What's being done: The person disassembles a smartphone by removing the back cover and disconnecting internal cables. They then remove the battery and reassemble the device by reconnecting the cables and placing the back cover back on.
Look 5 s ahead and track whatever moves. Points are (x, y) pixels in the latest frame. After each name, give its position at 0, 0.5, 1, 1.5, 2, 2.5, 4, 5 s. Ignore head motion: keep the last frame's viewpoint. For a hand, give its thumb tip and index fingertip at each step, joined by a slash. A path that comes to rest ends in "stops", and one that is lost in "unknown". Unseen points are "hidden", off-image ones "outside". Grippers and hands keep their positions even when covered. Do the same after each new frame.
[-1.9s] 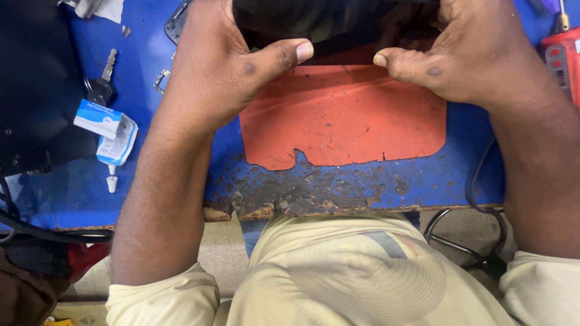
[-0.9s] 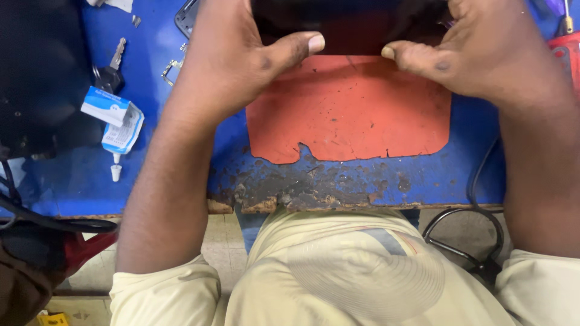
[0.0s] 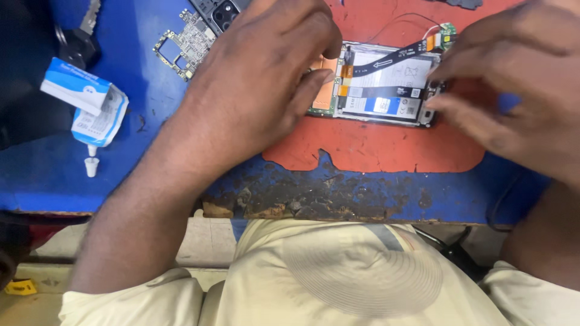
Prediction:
opened smartphone: (353, 81) (359, 72) (366, 75) (368, 76) (369, 76) (369, 75) (369, 81) (369, 81)
left hand: (318, 77)/(322, 51) (322, 127)/(349, 39) (322, 122)/(350, 38) (318, 119)/(351, 43) (320, 120)/(350, 42) (320, 126)/(350, 42) (328, 126)/(353, 37) (341, 121)/(399, 54)
right hand: (432, 109)/(439, 70) (461, 84)/(457, 63) (446, 108)/(441, 85) (453, 112)/(445, 85) (454, 104)/(448, 77) (451, 110)/(436, 84) (450, 98)/(438, 83) (444, 96)/(432, 76)

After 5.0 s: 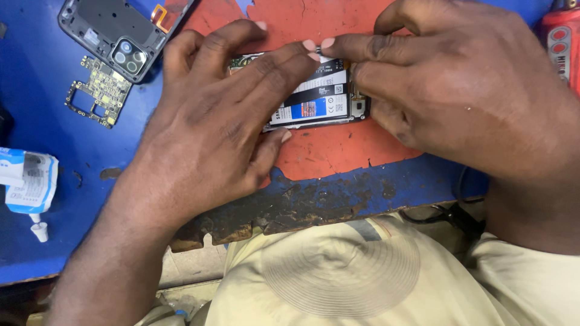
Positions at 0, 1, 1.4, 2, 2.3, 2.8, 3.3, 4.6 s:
left hand: (277, 133)/(309, 59) (250, 126)/(250, 55) (199, 88)/(212, 71) (244, 87)/(240, 74) (239, 84)/(238, 72) (239, 83)/(236, 69) (244, 83)/(240, 72) (239, 144)/(251, 85)
right hand: (374, 88)/(355, 71) (380, 87)/(366, 76) (393, 91)/(367, 72) (378, 91)/(355, 72) (374, 89)/(362, 79) (367, 90)/(356, 71) (374, 94)/(358, 78) (380, 90)/(355, 77)

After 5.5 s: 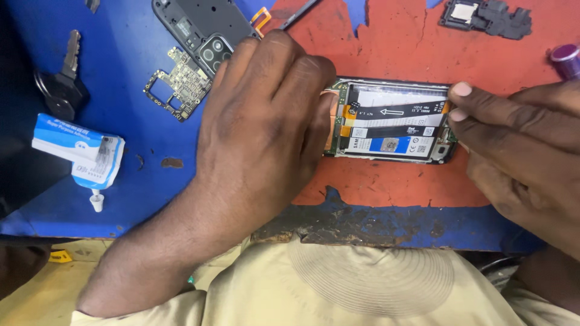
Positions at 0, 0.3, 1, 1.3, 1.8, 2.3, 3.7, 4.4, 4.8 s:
left hand: (325, 102)/(328, 80) (332, 114)/(339, 102) (322, 109)/(314, 87) (315, 105)/(313, 93) (312, 93)/(317, 85) (305, 129)/(322, 114) (303, 144)/(332, 108) (295, 137)/(329, 99) (302, 149)/(330, 97)
right hand: (477, 136)/(455, 114) (479, 134)/(457, 116) (469, 138)/(449, 118) (470, 138)/(451, 119) (469, 137)/(445, 118) (468, 137)/(445, 117) (466, 137)/(445, 124) (466, 134)/(446, 120) (462, 136)/(449, 116)

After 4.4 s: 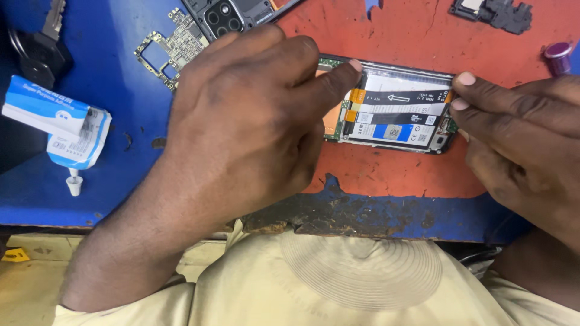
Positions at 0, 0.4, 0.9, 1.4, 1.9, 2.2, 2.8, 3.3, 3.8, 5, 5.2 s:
opened smartphone: (376, 104) (376, 104) (381, 93) (391, 106) (413, 88) (418, 88) (437, 125) (442, 126) (427, 100) (423, 71) (418, 73)
left hand: (308, 113)/(350, 71) (313, 127)/(349, 69) (312, 129)/(344, 87) (329, 150)/(346, 97) (341, 109)/(356, 86) (338, 110)/(359, 99) (350, 146)/(379, 142) (364, 138)/(387, 140) (339, 128)/(362, 122) (341, 103)/(327, 88) (340, 103)/(326, 91)
right hand: (476, 120)/(459, 103) (471, 121)/(461, 100) (444, 153)/(473, 89) (438, 163)/(468, 108) (456, 137)/(486, 96) (465, 134)/(499, 95) (496, 119)/(538, 91) (512, 109)/(542, 90) (497, 89)/(511, 79) (485, 98)/(509, 77) (487, 99)/(510, 78)

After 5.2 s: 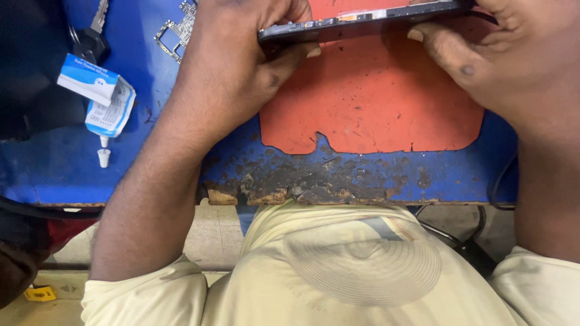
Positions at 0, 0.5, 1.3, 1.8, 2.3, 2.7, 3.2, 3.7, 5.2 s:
opened smartphone: (364, 22) (357, 29) (364, 24) (365, 25) (362, 24) (363, 26) (363, 26) (363, 39) (344, 23)
black charging cable: (501, 174) (501, 174) (501, 174) (501, 174) (501, 174) (501, 174) (501, 174) (501, 174) (519, 166)
left hand: (308, 48)/(291, 28) (304, 52)/(289, 38) (311, 49)/(290, 38) (311, 49)/(293, 36) (307, 50)/(294, 34) (308, 50)/(293, 38) (310, 51)/(293, 38) (321, 64)/outside (304, 81)/outside
right hand: (430, 39)/(436, 13) (438, 37)/(442, 12) (437, 39)/(441, 17) (438, 41)/(441, 23) (436, 43)/(436, 26) (435, 44)/(435, 27) (433, 45)/(432, 32) (448, 31)/(443, 22) (454, 46)/(473, 19)

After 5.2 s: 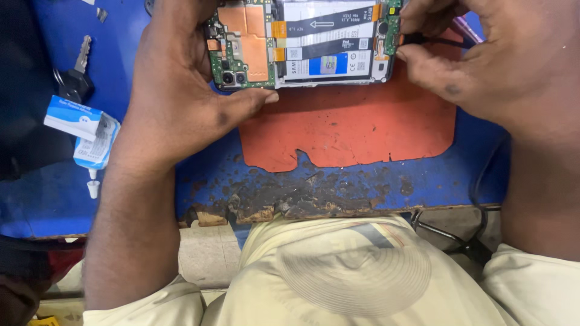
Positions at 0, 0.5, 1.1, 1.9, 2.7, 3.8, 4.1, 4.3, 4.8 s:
opened smartphone: (304, 42) (299, 36) (320, 19) (346, 42) (345, 45) (341, 48) (337, 49) (342, 52) (350, 57)
black charging cable: (482, 165) (495, 164) (529, 81) stops
left hand: (274, 97)/outside (272, 93)/outside (315, 40)/outside (340, 69)/(341, 14) (337, 69)/(340, 15) (334, 65)/(334, 9) (327, 61)/(327, 6) (332, 65)/(333, 14) (348, 83)/(347, 22)
right hand: (412, 55)/(423, 29) (418, 46)/(426, 11) (353, 72)/(368, 23) (383, 39)/(376, 24) (389, 48)/(374, 30) (361, 85)/(382, 68) (365, 97)/(382, 77) (365, 79)/(379, 66) (377, 68)/(376, 52)

